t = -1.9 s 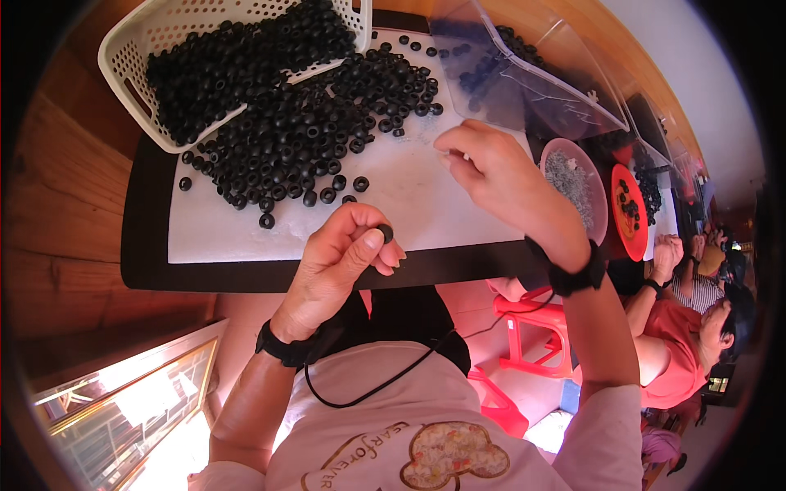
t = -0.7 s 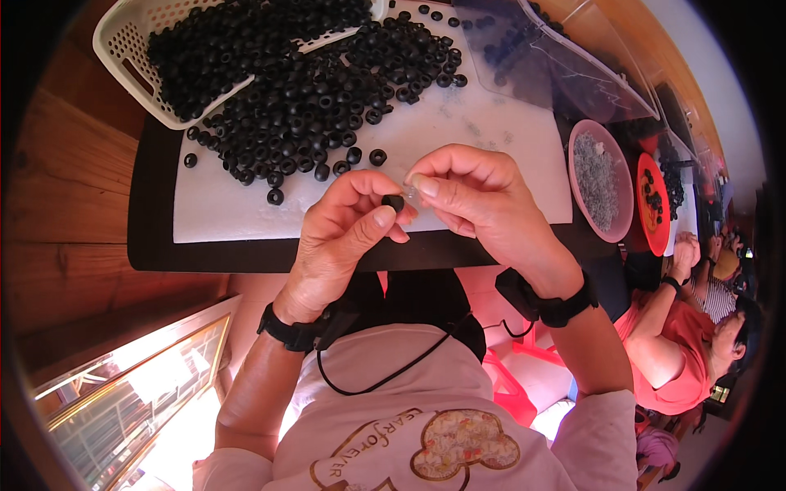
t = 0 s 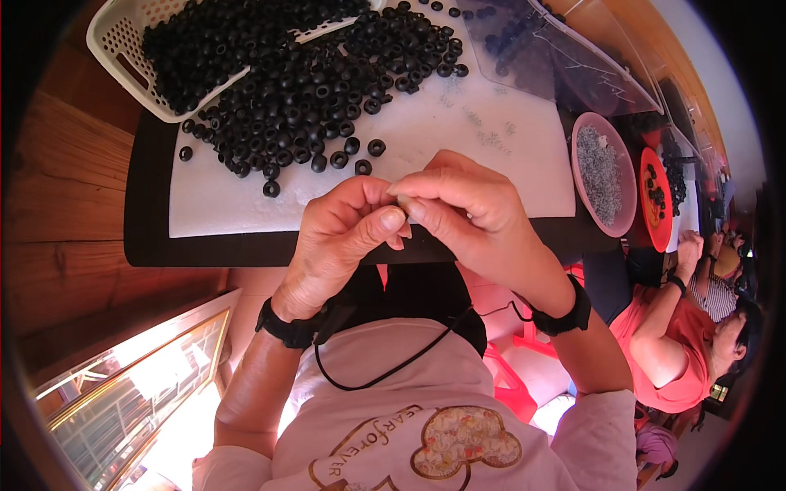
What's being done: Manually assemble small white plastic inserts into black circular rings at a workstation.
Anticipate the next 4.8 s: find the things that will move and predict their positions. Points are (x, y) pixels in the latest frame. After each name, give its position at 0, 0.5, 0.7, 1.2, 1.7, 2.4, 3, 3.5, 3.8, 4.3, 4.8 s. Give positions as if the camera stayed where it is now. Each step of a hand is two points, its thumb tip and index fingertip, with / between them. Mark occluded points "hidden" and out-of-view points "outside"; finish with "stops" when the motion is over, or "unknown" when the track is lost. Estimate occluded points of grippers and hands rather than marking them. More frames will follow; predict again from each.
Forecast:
black plastic ring: (391, 206) (391, 215) (397, 224) (394, 208) (405, 220) (402, 221) (395, 210) (390, 216) (391, 219) (396, 229) (402, 234)
small metal spring: (403, 204) (401, 206) (400, 207) (398, 208) (409, 220) (407, 221) (400, 209) (395, 215) (398, 218) (403, 229) hidden
small black plastic plunger: hidden hidden hidden hidden hidden (415, 130) (425, 170) (433, 215) (429, 221) (419, 233) (416, 243)
left hand: (394, 211)/(404, 200) (379, 201)/(400, 201) (380, 210)/(400, 208) (378, 201)/(404, 209) (390, 212)/(410, 217) (393, 213)/(409, 222) (380, 198)/(404, 211) (375, 205)/(402, 214) (376, 207)/(403, 218) (385, 217)/(405, 229) (392, 218)/(409, 240)
right hand: (416, 205)/(399, 193) (420, 233)/(395, 192) (408, 237)/(381, 193) (465, 177)/(456, 132) (439, 89)/(415, 77) (441, 129)/(423, 119) (439, 178)/(447, 183) (439, 227)/(437, 215) (441, 232)/(438, 220) (431, 246)/(428, 229) (419, 256)/(421, 232)

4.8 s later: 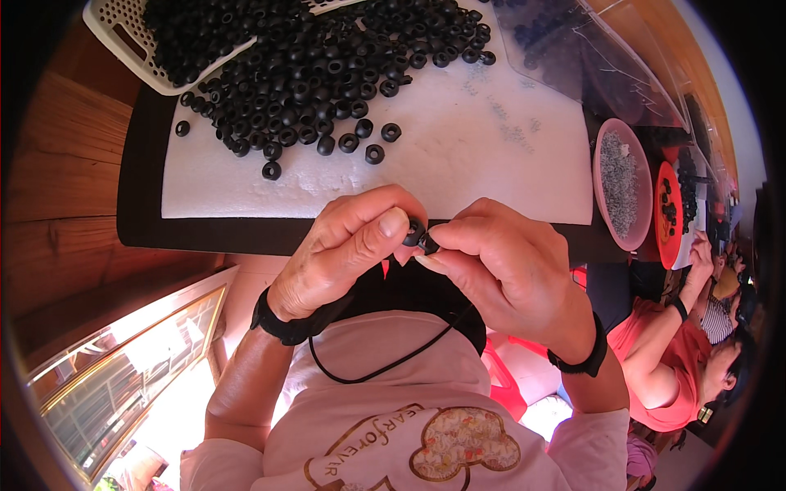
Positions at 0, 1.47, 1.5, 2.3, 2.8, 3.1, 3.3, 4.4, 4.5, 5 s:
black plastic ring: (414, 232) (401, 207) (398, 206) (551, 108) hidden hidden hidden hidden hidden hidden
black plastic ring: (391, 133) (391, 133) (391, 133) (391, 133) (391, 133) (392, 133) (418, 168) (405, 201) stops
left hand: (405, 215)/(420, 237) (388, 180)/(407, 229) (387, 180)/(408, 228) (375, 189)/(408, 234) (404, 200)/(416, 236) (407, 195)/(419, 233) (392, 184)/(417, 215) (394, 190)/(407, 229) (389, 189)/(403, 228) (384, 184)/(400, 228)
right hand: (431, 258)/(436, 232) (397, 218)/(402, 213) (396, 215)/(402, 212) (547, 136)/(554, 102) (453, 132)/(431, 102) (412, 144)/(409, 124) (426, 171)/(434, 185) (509, 88)/(505, 86) (534, 109)/(531, 106) (548, 152)/(549, 150)

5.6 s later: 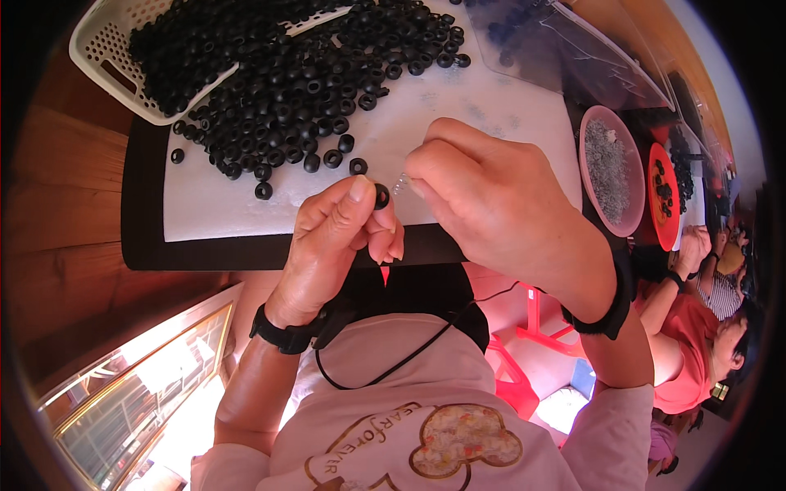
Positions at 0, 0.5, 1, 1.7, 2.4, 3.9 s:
black plastic ring: (379, 196) (379, 189) (373, 184) (377, 211) stops
small metal spring: (399, 184) (382, 190) (377, 183) (384, 210) (393, 213) (386, 215)
small black plastic plunger: hidden hidden hidden hidden (395, 95) (422, 208)
left hand: (357, 179)/(383, 224) (354, 158)/(385, 224) (348, 158)/(383, 215) (355, 189)/(393, 217) (370, 193)/(397, 228) (363, 193)/(392, 223)
right hand: (434, 190)/(434, 177) (403, 215)/(400, 173) (405, 234)/(387, 188) (415, 202)/(398, 169) (417, 103)/(400, 95) (434, 211)/(429, 203)

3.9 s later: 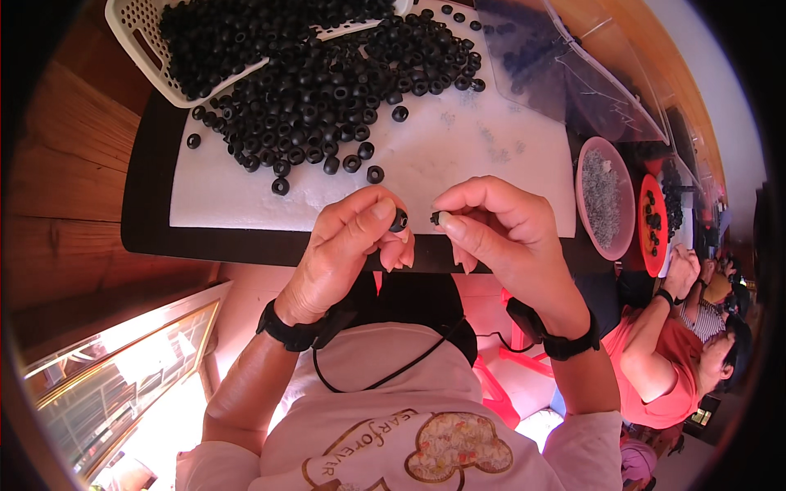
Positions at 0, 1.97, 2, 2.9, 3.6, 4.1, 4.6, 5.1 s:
black plastic ring: (398, 220) (411, 246) (410, 245) hidden (652, 37) hidden hidden hidden
black plastic ring: (399, 113) (399, 113) (399, 113) (399, 113) (399, 113) (403, 113) (415, 206) (412, 218)
left hand: (385, 197)/(406, 229) (406, 219)/(417, 259) (401, 215)/(416, 258) (394, 194)/(413, 248) (398, 205)/(411, 251) (403, 207)/(415, 252) (390, 192)/(419, 212) (400, 207)/(408, 225)
right hand: (448, 221)/(444, 213) (417, 264)/(411, 231) (416, 263)/(407, 231) (400, 224)/(395, 207) (660, 50)/(648, 37) (418, 125)/(414, 111) (424, 227)/(431, 207) (516, 144)/(511, 138)

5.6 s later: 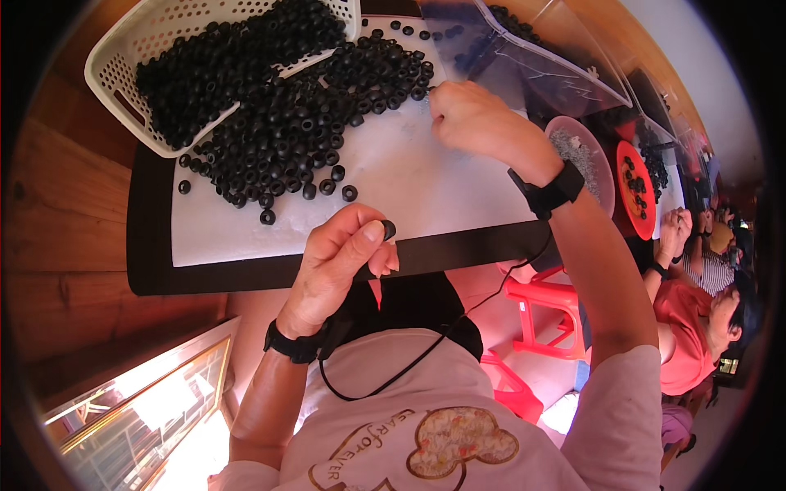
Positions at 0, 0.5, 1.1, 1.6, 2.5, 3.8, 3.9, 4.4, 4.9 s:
black plastic ring: (387, 230) (378, 222) (357, 207) (357, 207) (365, 228) (378, 236) (379, 237) (377, 234) (371, 234)
small metal spring: hidden hidden (372, 205) (364, 207) (372, 227) (387, 237) (388, 238) (383, 233) (378, 233)
left hand: (375, 221)/(390, 234) (365, 214)/(387, 226) (338, 201)/(370, 214) (339, 202)/(372, 213) (353, 219)/(376, 244) unknown
right hand: (444, 121)/(448, 117) (444, 136)/(447, 138) (384, 195)/(384, 207) (385, 232)/(370, 199) (390, 112)/(366, 97) (382, 128)/(383, 131) (379, 132)/(380, 132) (366, 132)/(369, 126) (419, 191)/(413, 186)

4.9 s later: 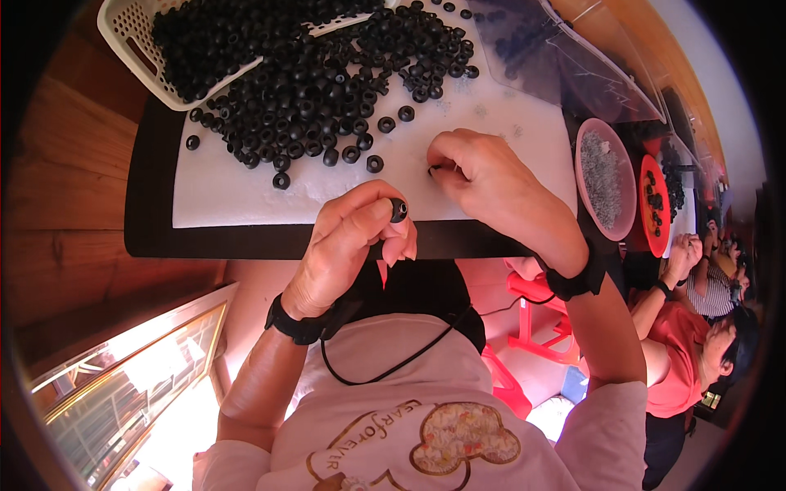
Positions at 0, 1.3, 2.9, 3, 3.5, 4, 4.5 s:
black plastic ring: (397, 210) (404, 227) (395, 219) (394, 216) (402, 215) (408, 220) (411, 219)
small black plastic plunger: (432, 169) (421, 229) hidden hidden (424, 222) stops
left hand: (382, 202)/(405, 221) (392, 212)/(411, 242) (380, 188)/(402, 244) (379, 185)/(403, 241) (386, 192)/(407, 242) (397, 196)/(406, 246) (404, 196)/(412, 241)
right hand: (448, 172)/(441, 166) (434, 237)/(430, 223) (401, 228)/(394, 206) (401, 225)/(396, 203) (424, 235)/(426, 215) (439, 241)/(444, 226) (435, 240)/(435, 220)

